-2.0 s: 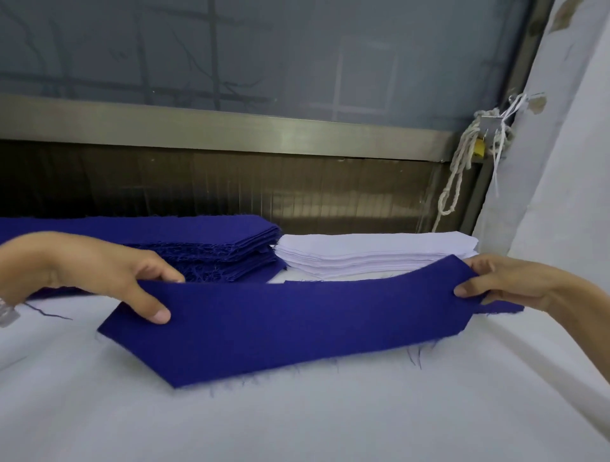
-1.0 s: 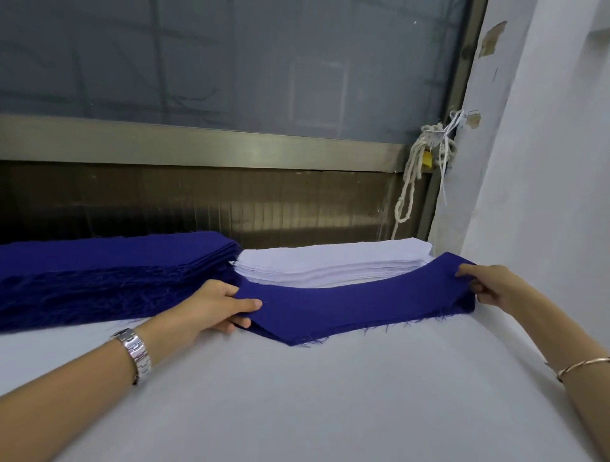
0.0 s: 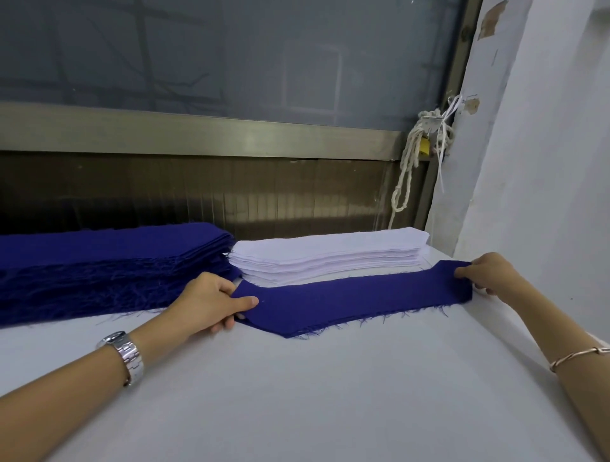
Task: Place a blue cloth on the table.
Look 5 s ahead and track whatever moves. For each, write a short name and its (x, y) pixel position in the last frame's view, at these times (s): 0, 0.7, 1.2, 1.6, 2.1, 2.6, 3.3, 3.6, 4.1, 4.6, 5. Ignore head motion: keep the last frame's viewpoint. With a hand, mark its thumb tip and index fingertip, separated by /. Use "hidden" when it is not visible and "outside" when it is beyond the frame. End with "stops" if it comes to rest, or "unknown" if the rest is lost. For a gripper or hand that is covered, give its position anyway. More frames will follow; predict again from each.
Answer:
blue cloth piece: (95, 245) (95, 245) (95, 245) (95, 245) outside (9, 250) (32, 248) (42, 247) (62, 240) (69, 225) (194, 263)
left hand: (257, 299)/(234, 314) (257, 298)/(227, 306) (186, 238)/(168, 243) (1, 229)/(4, 226) outside outside outside outside outside outside outside
right hand: (460, 278)/(473, 282) (466, 281)/(478, 283) (374, 253)/(372, 248) (249, 220)/(247, 225) (199, 225)/(211, 232) (201, 226)/(209, 232) (197, 229)/(195, 221) (201, 222)/(193, 211) (205, 226)/(193, 222) (243, 201)/(239, 200) (348, 239)/(351, 246)

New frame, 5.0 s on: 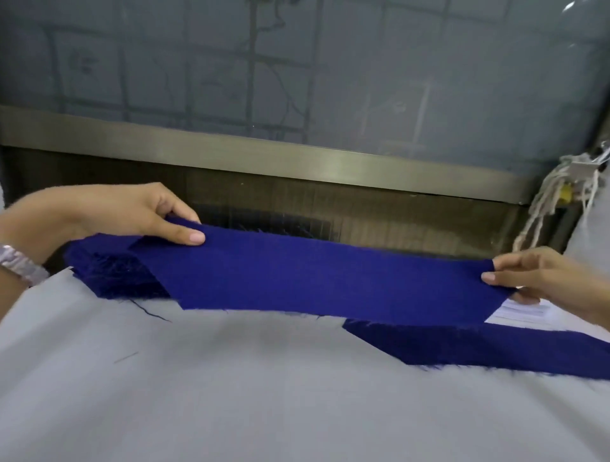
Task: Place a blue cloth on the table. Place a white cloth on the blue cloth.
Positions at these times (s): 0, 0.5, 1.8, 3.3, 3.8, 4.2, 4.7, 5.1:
blue cloth piece: (329, 278) (364, 397) (377, 413) stops
white cloth piece: (455, 283) (455, 283) (455, 283) (454, 283) (458, 279) (459, 272) (420, 289) (378, 372)
left hand: (199, 238)/(207, 247) (236, 357)/(225, 371) (355, 254)/(353, 254) (376, 265)/(368, 265) (375, 266)/(379, 252) (377, 245)/(373, 243) (308, 263)/(309, 272) (234, 328)/(224, 339)
right hand: (484, 282)/(483, 289) (520, 380)/(548, 377) (546, 290)/(544, 299) (543, 285)/(549, 270) (555, 281)/(556, 279) (559, 277)/(559, 279) (541, 287)/(542, 299) (520, 356)/(536, 364)

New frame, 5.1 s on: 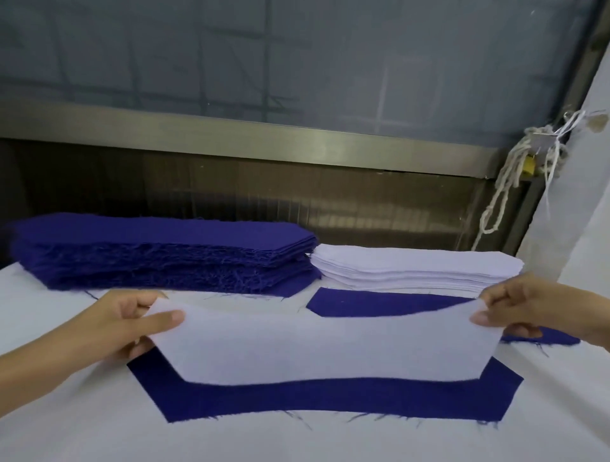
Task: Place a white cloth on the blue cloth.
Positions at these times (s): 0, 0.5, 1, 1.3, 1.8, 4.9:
white cloth piece: (329, 349) (330, 377) (332, 375) (331, 374) (332, 374) (324, 373)
left hand: (184, 313)/(178, 325) (178, 341)/(165, 353) (180, 341)/(158, 357) (185, 341)/(155, 356) (185, 341)/(157, 359) (156, 337)/(124, 347)
right hand: (474, 326)/(491, 333) (473, 361)/(489, 364) (469, 352)/(478, 359) (464, 350)/(472, 358) (468, 350)/(472, 358) (486, 360)/(490, 358)

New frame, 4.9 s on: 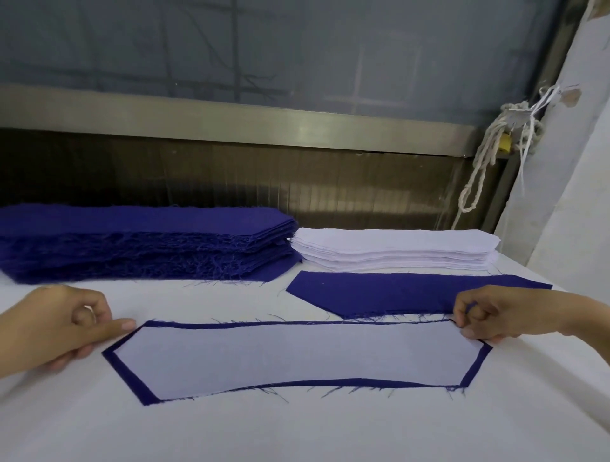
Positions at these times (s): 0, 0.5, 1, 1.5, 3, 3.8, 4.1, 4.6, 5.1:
white cloth piece: (395, 240) (395, 240) (396, 240) (397, 241) (390, 223) (309, 299) (302, 341) (303, 353) (303, 355)
left hand: (132, 326)/(99, 337) (232, 241)/(231, 244) (317, 223)/(320, 220) (323, 227)/(315, 228) (304, 198)/(302, 202) (174, 273)/(165, 298) (154, 311)/(154, 327) (154, 325)/(149, 337) (148, 337)/(119, 343)
right hand: (460, 333)/(463, 331) (455, 273)/(454, 281) (485, 235)/(479, 243) (490, 236)/(488, 249) (495, 218)/(493, 221) (452, 282)/(457, 289) (441, 314)/(447, 319) (448, 327)/(454, 333) (448, 332)/(457, 334)

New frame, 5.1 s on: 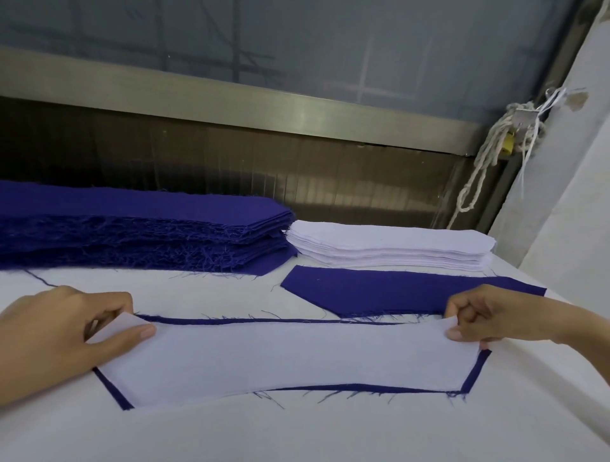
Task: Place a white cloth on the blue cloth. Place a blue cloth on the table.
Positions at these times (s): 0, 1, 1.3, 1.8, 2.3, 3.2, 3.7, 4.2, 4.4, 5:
white cloth piece: (295, 354) (304, 353) (307, 352) stops
blue cloth piece: (133, 204) (133, 204) (133, 204) (133, 204) (133, 204) (134, 204) (133, 203) (146, 202) (142, 196) (216, 194)
left hand: (129, 332)/(97, 337) (118, 332)/(122, 324) (120, 335)/(116, 327) (114, 308)/(95, 305) (117, 200)/(126, 191) (165, 196)/(168, 190) (163, 197)/(170, 179) (149, 194)/(154, 178) (104, 183)/(106, 167) (70, 156)/(80, 155)
right hand: (446, 334)/(455, 336) (453, 337)/(455, 330) (453, 340)/(455, 330) (461, 329)/(469, 324) (351, 246)/(346, 251) (264, 196)/(270, 202) (263, 195)/(265, 199) (266, 180)/(261, 178) (270, 176)/(265, 174) (364, 182)/(363, 183)

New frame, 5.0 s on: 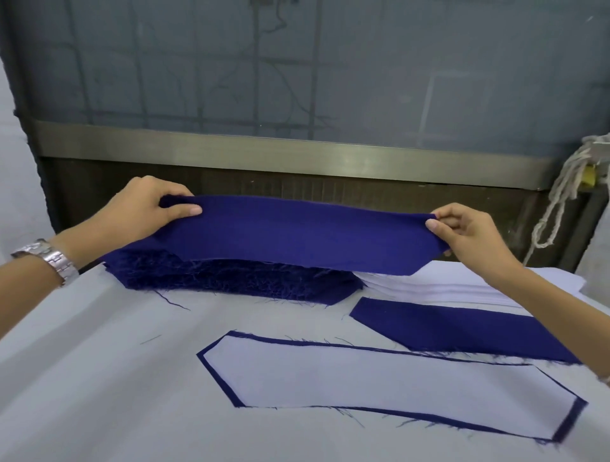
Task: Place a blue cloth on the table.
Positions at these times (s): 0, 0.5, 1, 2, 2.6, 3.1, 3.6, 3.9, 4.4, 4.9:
blue cloth piece: (295, 232) (372, 323) (384, 378) (384, 378) (382, 375) (383, 375) (387, 379) (394, 381) (452, 312) (500, 328)
left hand: (198, 206)/(203, 205) (235, 278)/(236, 272) (241, 328)/(234, 337) (241, 340)/(204, 350) (226, 329)/(217, 324) (242, 356)/(218, 344) (239, 327)/(232, 330) (237, 346)/(223, 355) (294, 289)/(283, 300) (365, 295)/(352, 307)
right hand: (428, 221)/(427, 221) (511, 330)/(525, 336) (529, 361)/(531, 366) (528, 363)/(523, 367) (536, 366)/(532, 368) (529, 378)/(526, 371) (545, 391)/(521, 376) (543, 376)/(522, 362) (582, 316)/(593, 323) outside

